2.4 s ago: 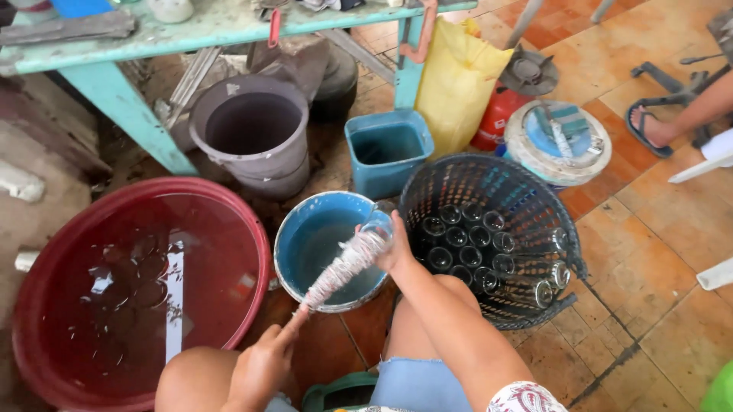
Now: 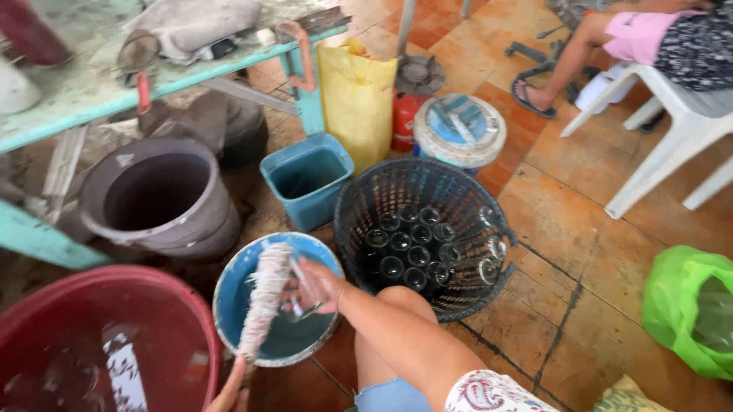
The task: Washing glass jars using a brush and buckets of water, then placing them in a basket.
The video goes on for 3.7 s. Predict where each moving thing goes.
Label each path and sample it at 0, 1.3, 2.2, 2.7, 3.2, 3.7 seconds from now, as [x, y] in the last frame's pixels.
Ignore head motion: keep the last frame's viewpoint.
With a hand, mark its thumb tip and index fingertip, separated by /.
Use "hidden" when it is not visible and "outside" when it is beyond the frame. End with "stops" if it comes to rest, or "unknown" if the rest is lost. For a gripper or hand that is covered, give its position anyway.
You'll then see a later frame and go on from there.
cloth-wrapped bottle brush: [261, 307] [227, 308] [228, 299] hidden hidden [205, 322]
clear glass jar: [298, 288] [295, 274] [280, 312] [275, 301] [280, 309] [267, 302]
left hand: [246, 399]/[246, 363] [214, 377]/[215, 346] [233, 372]/[220, 342] unknown
right hand: [300, 256]/[277, 273] [306, 259]/[279, 265] [273, 335]/[290, 306] [275, 286]/[273, 301] [286, 298]/[274, 320] [265, 322]/[279, 299]

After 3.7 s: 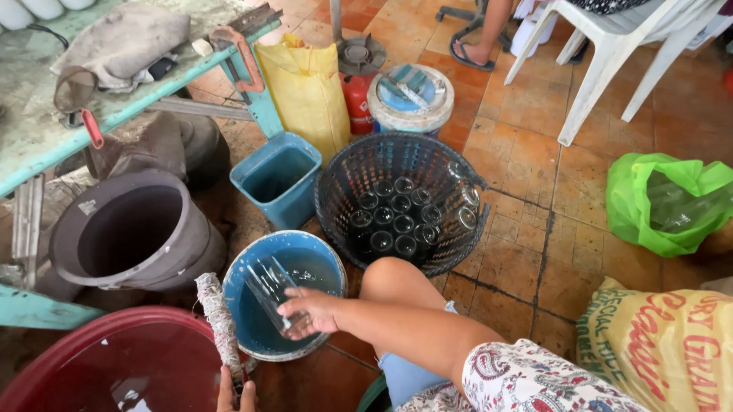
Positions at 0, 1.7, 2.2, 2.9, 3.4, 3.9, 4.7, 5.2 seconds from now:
cloth-wrapped bottle brush: [221, 330] hidden hidden [246, 338] [264, 356] [168, 402] outside outside
clear glass jar: [275, 294] [418, 153] [422, 157] stops
right hand: [279, 311]/[286, 291] [409, 161]/[423, 142] [415, 161]/[425, 147] [337, 193]/[341, 171] [295, 273]/[293, 265] [296, 273]/[298, 264] [291, 276]/[293, 271] [292, 277]/[293, 273]

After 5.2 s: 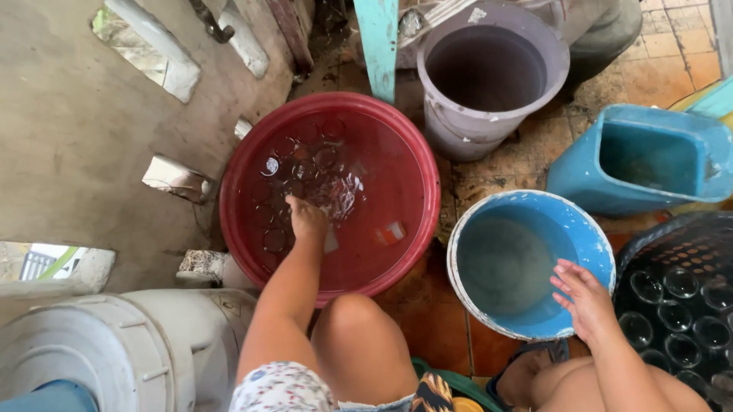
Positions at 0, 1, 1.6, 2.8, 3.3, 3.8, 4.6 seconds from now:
cloth-wrapped bottle brush: [334, 206] [358, 236] [375, 234] [350, 192] [305, 213] [487, 237] [501, 260]
clear glass jar with label remnant: [389, 233] [390, 232] [393, 219] [396, 149] [455, 148] [593, 237] [597, 242]
left hand: [317, 232]/[318, 209] [327, 250]/[327, 248] [340, 266]/[338, 265] [304, 241]/[306, 230] [286, 274]/[285, 264] [443, 290]/[447, 251] [456, 311]/[461, 306]
right hand: [559, 269]/[559, 263] [557, 271]/[555, 264] [555, 270]/[558, 262] [398, 132]/[426, 112] [453, 200]/[476, 135] [710, 275]/[693, 264] [624, 271]/[682, 254]

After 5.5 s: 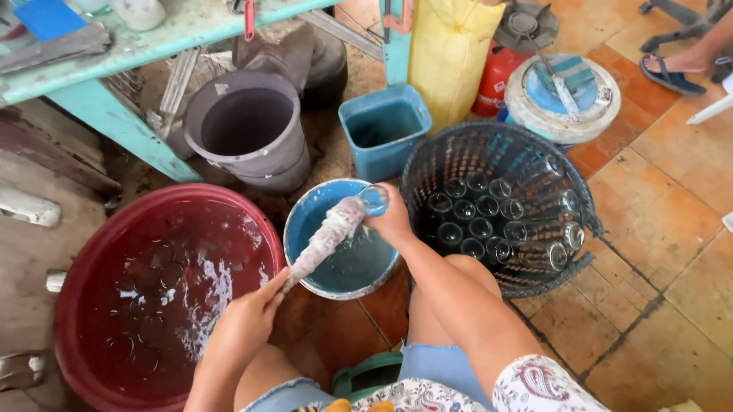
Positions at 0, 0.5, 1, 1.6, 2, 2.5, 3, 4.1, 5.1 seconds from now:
cloth-wrapped bottle brush: [324, 243] [331, 275] [304, 255] [269, 228] [308, 237] [320, 247] [300, 235] [290, 235] [303, 227]
clear glass jar with label remnant: [371, 204] [358, 202] [349, 198] [369, 186] stops
left hand: [276, 298]/[287, 269] [311, 329]/[314, 305] [287, 318]/[285, 292] [262, 286]/[277, 267] [286, 300]/[283, 275] [288, 307]/[289, 282] [282, 296]/[280, 279] [279, 287]/[275, 280] [300, 281]/[290, 272]
right hand: [360, 218]/[375, 185] [384, 195]/[391, 176] [364, 229]/[371, 198] [375, 210]/[360, 196] [376, 207]/[357, 190] [380, 203]/[358, 188] [386, 202]/[358, 189] [376, 212]/[353, 202] [373, 208]/[358, 199]

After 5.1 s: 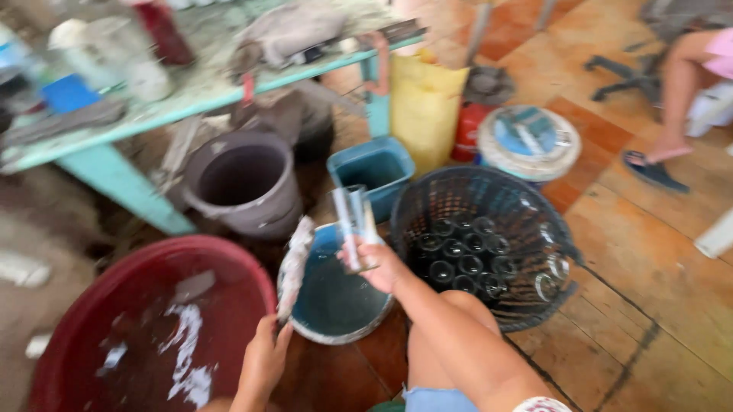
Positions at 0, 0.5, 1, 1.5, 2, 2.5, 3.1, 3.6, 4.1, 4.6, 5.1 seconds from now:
cloth-wrapped bottle brush: [292, 272] [299, 269] [314, 268] [322, 265] [307, 274] [327, 304] [329, 286] [339, 284] [339, 278] [311, 293] [319, 293]
clear glass jar with label remnant: [356, 228] [362, 218] [365, 216] [371, 214] [375, 213] [365, 226] [352, 249] [352, 243] [352, 243] [351, 242] [357, 237]
left hand: [290, 328]/[279, 319] [277, 331]/[273, 312] [284, 327]/[277, 327] [291, 324]/[293, 324] [282, 324]/[277, 312] [306, 339]/[302, 331] [302, 347]/[308, 312] [312, 351]/[317, 314] [315, 343]/[318, 307] [296, 329]/[303, 302] [305, 352]/[302, 324]
right hand: [358, 250]/[343, 243] [370, 236]/[350, 230] [375, 233]/[354, 229] [378, 232]/[358, 224] [388, 230]/[362, 222] [374, 237]/[357, 223] [359, 235]/[352, 239] [369, 230]/[341, 241] [366, 228]/[338, 242] [362, 237]/[340, 236] [368, 233]/[350, 233]

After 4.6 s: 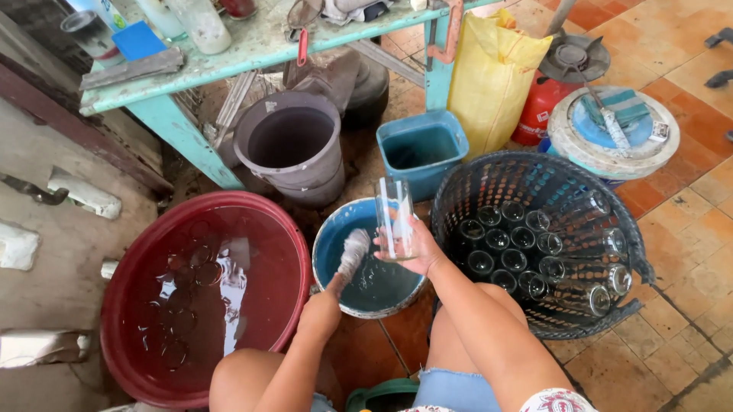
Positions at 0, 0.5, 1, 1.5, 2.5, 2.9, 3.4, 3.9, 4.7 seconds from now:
cloth-wrapped bottle brush: [348, 261] [356, 263] [361, 227] [339, 208] [367, 245] [367, 255] [367, 255] [367, 255] [371, 249]
left hand: [330, 297]/[340, 271] [336, 321]/[336, 292] [342, 282]/[343, 255] [360, 267]/[359, 259] [366, 288]/[364, 291] [349, 290]/[349, 292] [314, 291]/[309, 297] outside [360, 275]/[355, 262]
right hand: [408, 216]/[384, 211] [414, 213]/[395, 209] [409, 212]/[382, 217] [421, 218]/[374, 215] [410, 228]/[380, 227] [409, 228]/[385, 228] [405, 224]/[387, 227] [406, 229]/[386, 217] [408, 222]/[395, 230]

